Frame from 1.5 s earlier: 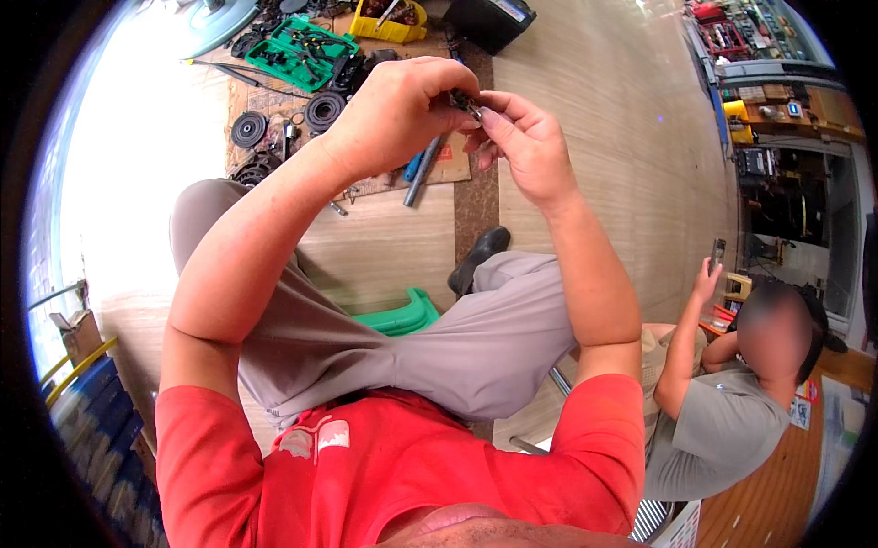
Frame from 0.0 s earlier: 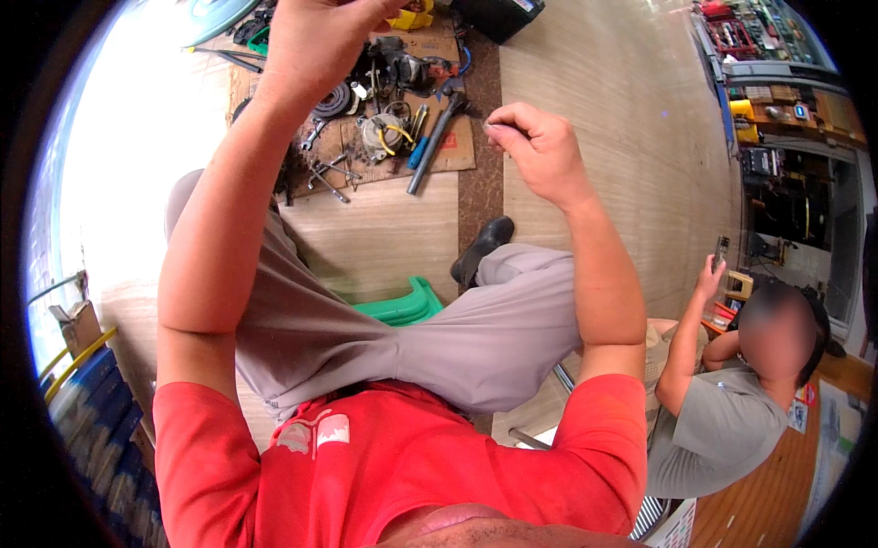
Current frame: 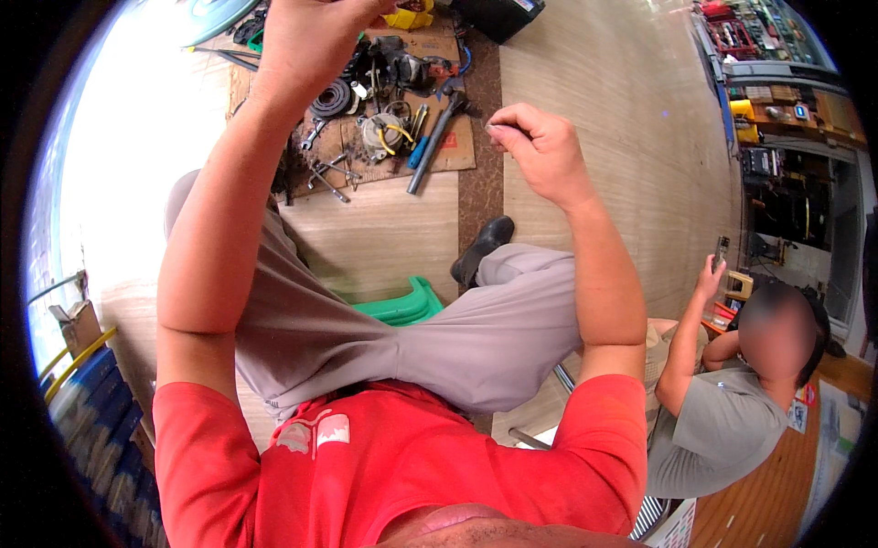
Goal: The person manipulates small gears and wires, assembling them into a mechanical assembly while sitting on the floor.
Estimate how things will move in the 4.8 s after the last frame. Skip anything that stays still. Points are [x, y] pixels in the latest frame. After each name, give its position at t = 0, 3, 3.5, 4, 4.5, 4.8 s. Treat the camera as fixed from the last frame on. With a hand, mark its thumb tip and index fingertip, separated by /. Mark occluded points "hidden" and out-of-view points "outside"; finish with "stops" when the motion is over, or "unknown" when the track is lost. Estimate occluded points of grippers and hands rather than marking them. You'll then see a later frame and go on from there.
right hand: [499, 129]/[494, 125] [624, 174]/[624, 183] [602, 178]/[607, 185] [603, 195]/[607, 203] [593, 203]/[605, 189] [553, 118]/[562, 93]

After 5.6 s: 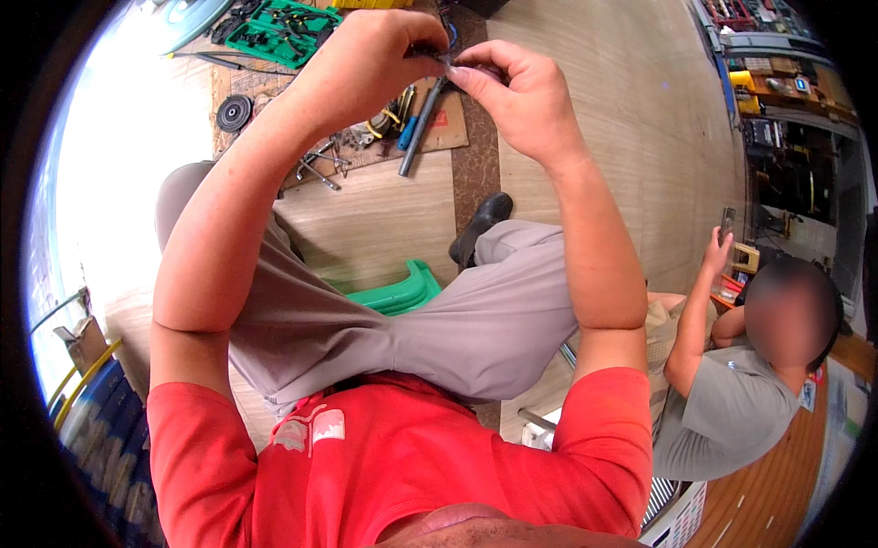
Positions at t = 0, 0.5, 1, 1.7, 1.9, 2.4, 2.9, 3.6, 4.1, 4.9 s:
small dark metal gear-like spool with thin wire: [432, 53] [437, 83] [445, 79] [441, 40] [451, 46] [443, 32] [427, 8] [445, 39] [447, 48] outside
left hand: [439, 65]/[438, 45] [433, 94]/[443, 74] [436, 89]/[469, 49] [432, 18]/[451, 17] [445, 26]/[460, 26] [439, 14]/[454, 29] outside/[432, 2] [428, 13]/[446, 20] [438, 33]/[448, 29] outside
right hand: [454, 73]/[455, 67] [462, 84]/[459, 82] [482, 65]/[481, 62] [463, 75]/[454, 67] [460, 71]/[455, 61] [458, 67]/[458, 67] [458, 67]/[457, 68] [447, 75]/[441, 66] [451, 79]/[446, 74] [455, 76]/[449, 72]

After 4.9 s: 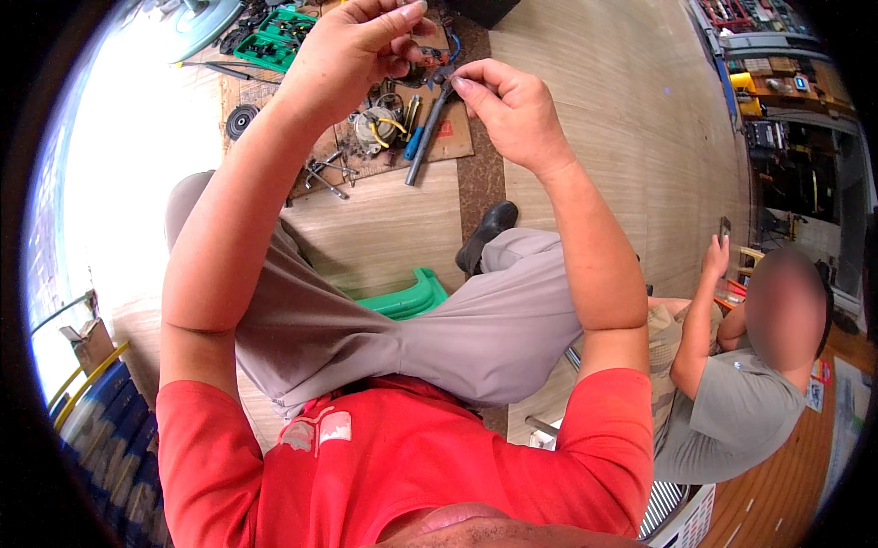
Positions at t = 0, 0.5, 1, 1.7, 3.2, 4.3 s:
small dark metal gear-like spool with thin wire: [410, 12] hidden hidden hidden [118, 42] hidden
left hand: [413, 4]/[417, 9] outside outside outside unknown
right hand: [459, 85]/[454, 82] [461, 90]/[456, 88] [480, 82]/[476, 79] [605, 114]/[601, 108] [603, 152]/[604, 154] [613, 171]/[611, 174]

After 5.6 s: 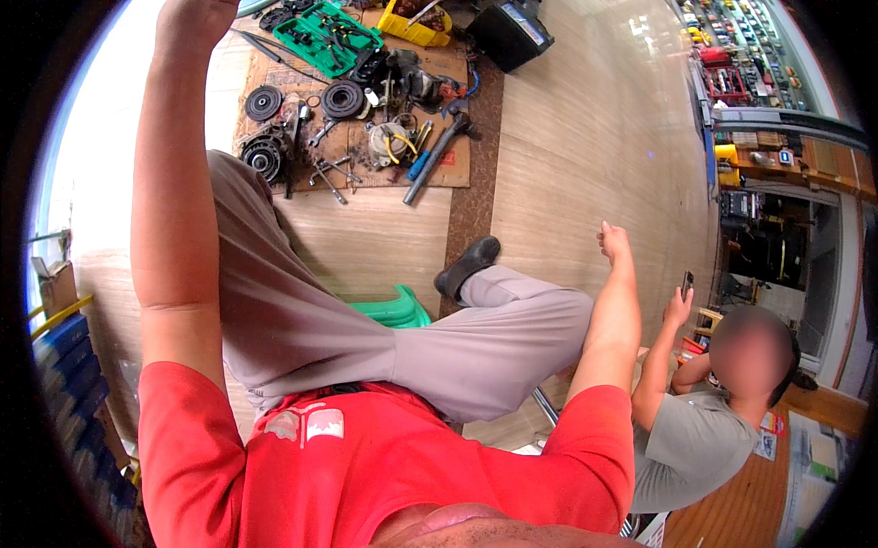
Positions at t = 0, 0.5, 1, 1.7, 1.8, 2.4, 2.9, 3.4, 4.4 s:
small dark metal gear-like spool with thin wire: hidden hidden [449, 49] [513, 99] [509, 95] [501, 92] [503, 109] [488, 114] [489, 122]
left hand: outside outside [464, 49]/[466, 43] [523, 116]/[525, 104] [520, 113]/[522, 100] [509, 111]/[514, 92] [505, 121]/[518, 111] [492, 126]/[502, 112] [487, 132]/[494, 116]
right hand: [600, 222]/[598, 232] [596, 230]/[595, 236] [615, 175]/[640, 157] [563, 110]/[524, 90] [559, 108]/[520, 92] [514, 127]/[518, 122] [551, 123]/[553, 122] [533, 142]/[538, 120] [520, 137]/[520, 133]

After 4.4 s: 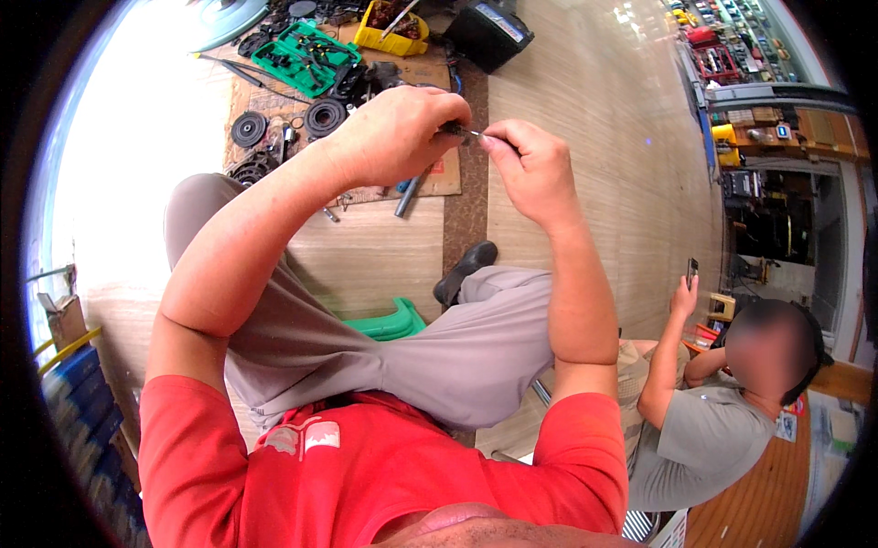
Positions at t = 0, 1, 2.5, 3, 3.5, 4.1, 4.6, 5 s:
small dark metal gear-like spool with thin wire: [454, 129] [387, 47] [443, 126] [453, 109] [449, 96] [455, 109] [428, 69] [396, 31]
left hand: [452, 139]/[458, 122] [396, 52]/[400, 33] [445, 138]/[451, 118] [446, 117]/[465, 107] [449, 94]/[459, 93] [456, 116]/[454, 108] [437, 72]/[439, 67] [395, 25]/[402, 23]
right hand: [489, 140]/[490, 135] [553, 137]/[553, 132] [462, 136]/[462, 130] [474, 130]/[471, 127] [456, 134]/[452, 120] [453, 132]/[448, 129] [452, 137]/[452, 137] [473, 132]/[474, 132]

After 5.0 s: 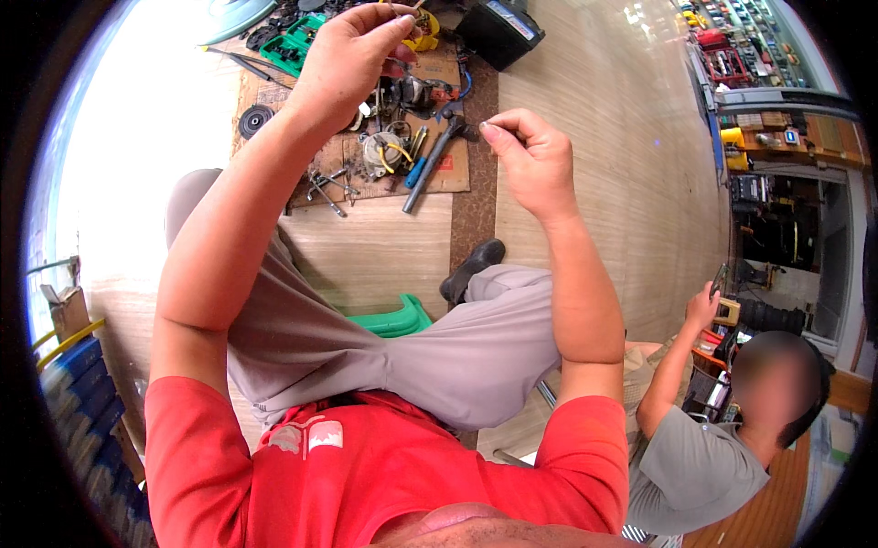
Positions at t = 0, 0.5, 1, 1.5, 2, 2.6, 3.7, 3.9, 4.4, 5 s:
small dark metal gear-like spool with thin wire: [410, 26] hidden hidden hidden hidden hidden [470, 120] [479, 120] [457, 107] [450, 115]
left hand: [409, 19]/[417, 18] outside outside outside outside outside [469, 126]/[476, 110] [481, 131]/[484, 113] [461, 117]/[466, 98] [447, 123]/[451, 110]
right hand: [486, 130]/[487, 130] [561, 137]/[563, 138] [619, 163]/[620, 161] [638, 176]/[631, 174] [628, 176]/[623, 176] [612, 190]/[615, 187] [530, 123]/[525, 107] [506, 118]/[474, 109] [480, 138]/[474, 133] [517, 137]/[518, 134]

